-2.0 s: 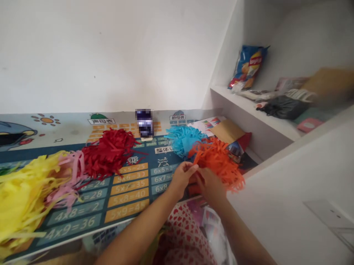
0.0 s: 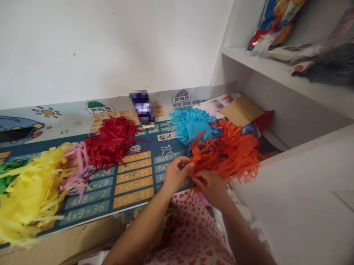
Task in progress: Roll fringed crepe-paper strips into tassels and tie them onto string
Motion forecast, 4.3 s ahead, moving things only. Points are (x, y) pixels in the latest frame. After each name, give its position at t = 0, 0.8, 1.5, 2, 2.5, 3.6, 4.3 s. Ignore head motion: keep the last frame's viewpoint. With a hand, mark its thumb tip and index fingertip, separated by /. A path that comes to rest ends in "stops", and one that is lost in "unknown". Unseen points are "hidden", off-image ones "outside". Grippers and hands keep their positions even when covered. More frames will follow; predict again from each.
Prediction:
orange fringed crepe-paper strip: (199, 163) (199, 166) (200, 165) (202, 166) (120, 160) (151, 173) (147, 178)
left hand: (193, 164)/(191, 162) (194, 166)/(193, 167) (200, 171)/(195, 170) (179, 163)/(176, 160) (96, 169)/(99, 154) (147, 182)/(142, 185) (133, 182)/(129, 180)
right hand: (194, 178)/(192, 179) (201, 163)/(204, 170) (205, 168)/(206, 169) (240, 153)/(237, 152) unknown

